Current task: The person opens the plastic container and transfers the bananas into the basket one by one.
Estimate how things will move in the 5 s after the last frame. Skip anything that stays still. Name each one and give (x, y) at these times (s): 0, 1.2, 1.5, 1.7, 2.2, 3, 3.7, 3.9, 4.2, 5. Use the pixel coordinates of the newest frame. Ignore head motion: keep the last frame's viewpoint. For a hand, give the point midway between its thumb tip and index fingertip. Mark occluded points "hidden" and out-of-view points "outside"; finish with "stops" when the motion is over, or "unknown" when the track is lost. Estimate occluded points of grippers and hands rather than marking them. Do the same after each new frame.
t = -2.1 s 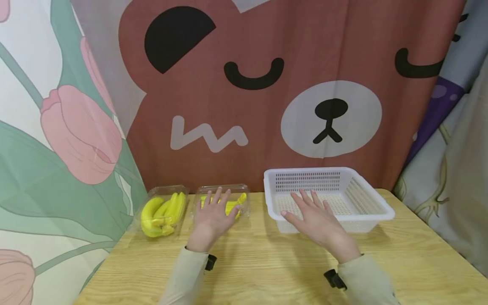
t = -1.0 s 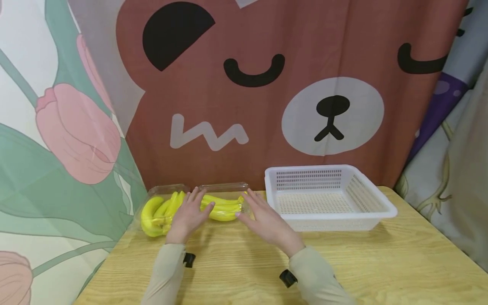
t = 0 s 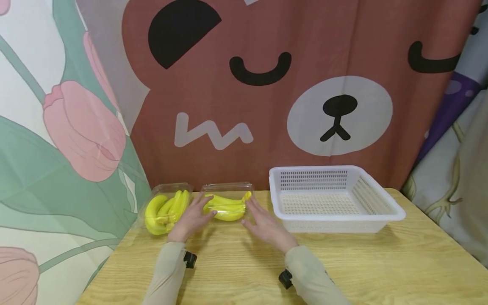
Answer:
clear plastic clamshell container: (227, 202) (231, 211) (231, 211) (232, 212) (232, 211) (233, 211) (233, 209) (233, 208) (233, 207) (234, 195)
bunch of three yellow bananas: (227, 208) (230, 217) stops
left hand: (216, 204) (221, 215) (222, 217) (223, 217) (222, 217) (210, 208) (211, 213) (213, 213) stops
right hand: (245, 210) (251, 220) (249, 221) (247, 220) (244, 219) (248, 215) (254, 205) (259, 202) (260, 199) (258, 192)

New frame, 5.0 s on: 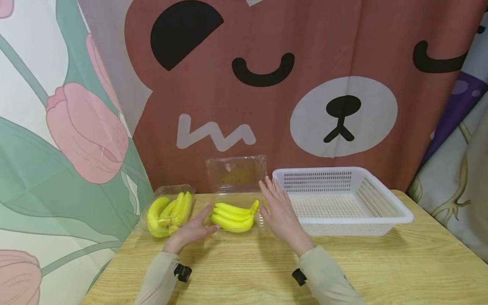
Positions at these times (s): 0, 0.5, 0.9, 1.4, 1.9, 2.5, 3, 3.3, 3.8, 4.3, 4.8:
bunch of three yellow bananas: (234, 218) (234, 218) (234, 218) (231, 217) (234, 218) (236, 212) (236, 208) stops
right hand: (262, 193) (262, 195) (250, 204) (236, 216) (236, 217) (240, 217) (239, 212) stops

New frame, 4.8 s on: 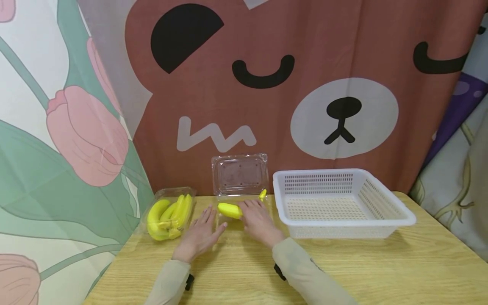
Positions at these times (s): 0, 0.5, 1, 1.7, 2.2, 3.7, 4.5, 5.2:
bunch of three yellow bananas: (238, 211) (237, 208) (238, 202) (253, 188) (274, 185) (327, 189) (329, 199) (326, 205)
right hand: (241, 212) (241, 209) (242, 202) (259, 190) (280, 188) (332, 191) (333, 198) (330, 202)

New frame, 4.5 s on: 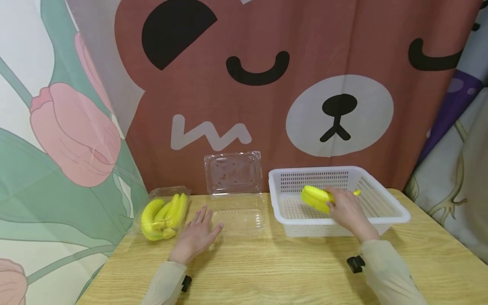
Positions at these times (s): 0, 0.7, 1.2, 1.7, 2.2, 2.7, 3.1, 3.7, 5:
right hand: (329, 197) (326, 200) (326, 200) (326, 199) (327, 198) (321, 195) (312, 192) (284, 193) (212, 208)

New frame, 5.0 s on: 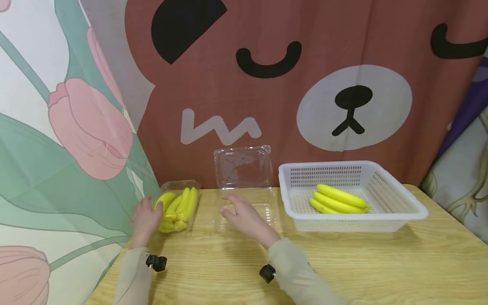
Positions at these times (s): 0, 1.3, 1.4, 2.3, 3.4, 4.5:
clear plastic box of bananas: (176, 208) (179, 213) (180, 213) (179, 214) (190, 197) (237, 191)
left hand: (157, 200) (160, 209) (161, 210) (157, 209) (166, 191) (215, 189)
right hand: (222, 203) (197, 227) (197, 228) (195, 232) (213, 202) (265, 197)

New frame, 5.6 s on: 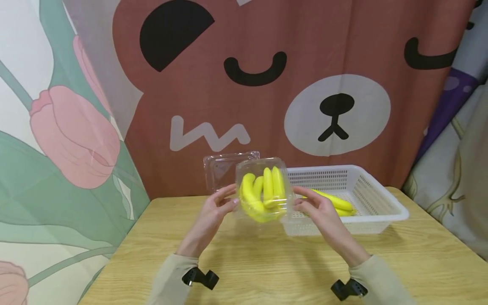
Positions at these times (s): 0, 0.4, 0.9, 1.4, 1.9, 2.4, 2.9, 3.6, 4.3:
clear plastic box of bananas: (263, 191) (273, 193) (287, 191) (298, 194) (301, 195) (303, 200) (311, 212) (323, 241) (334, 269)
left hand: (240, 194) (251, 195) (262, 193) (275, 195) (278, 196) (280, 200) (285, 213) (291, 242) (303, 258)
right hand: (296, 198) (308, 197) (320, 195) (334, 197) (337, 198) (341, 203) (353, 217) (374, 249) (375, 258)

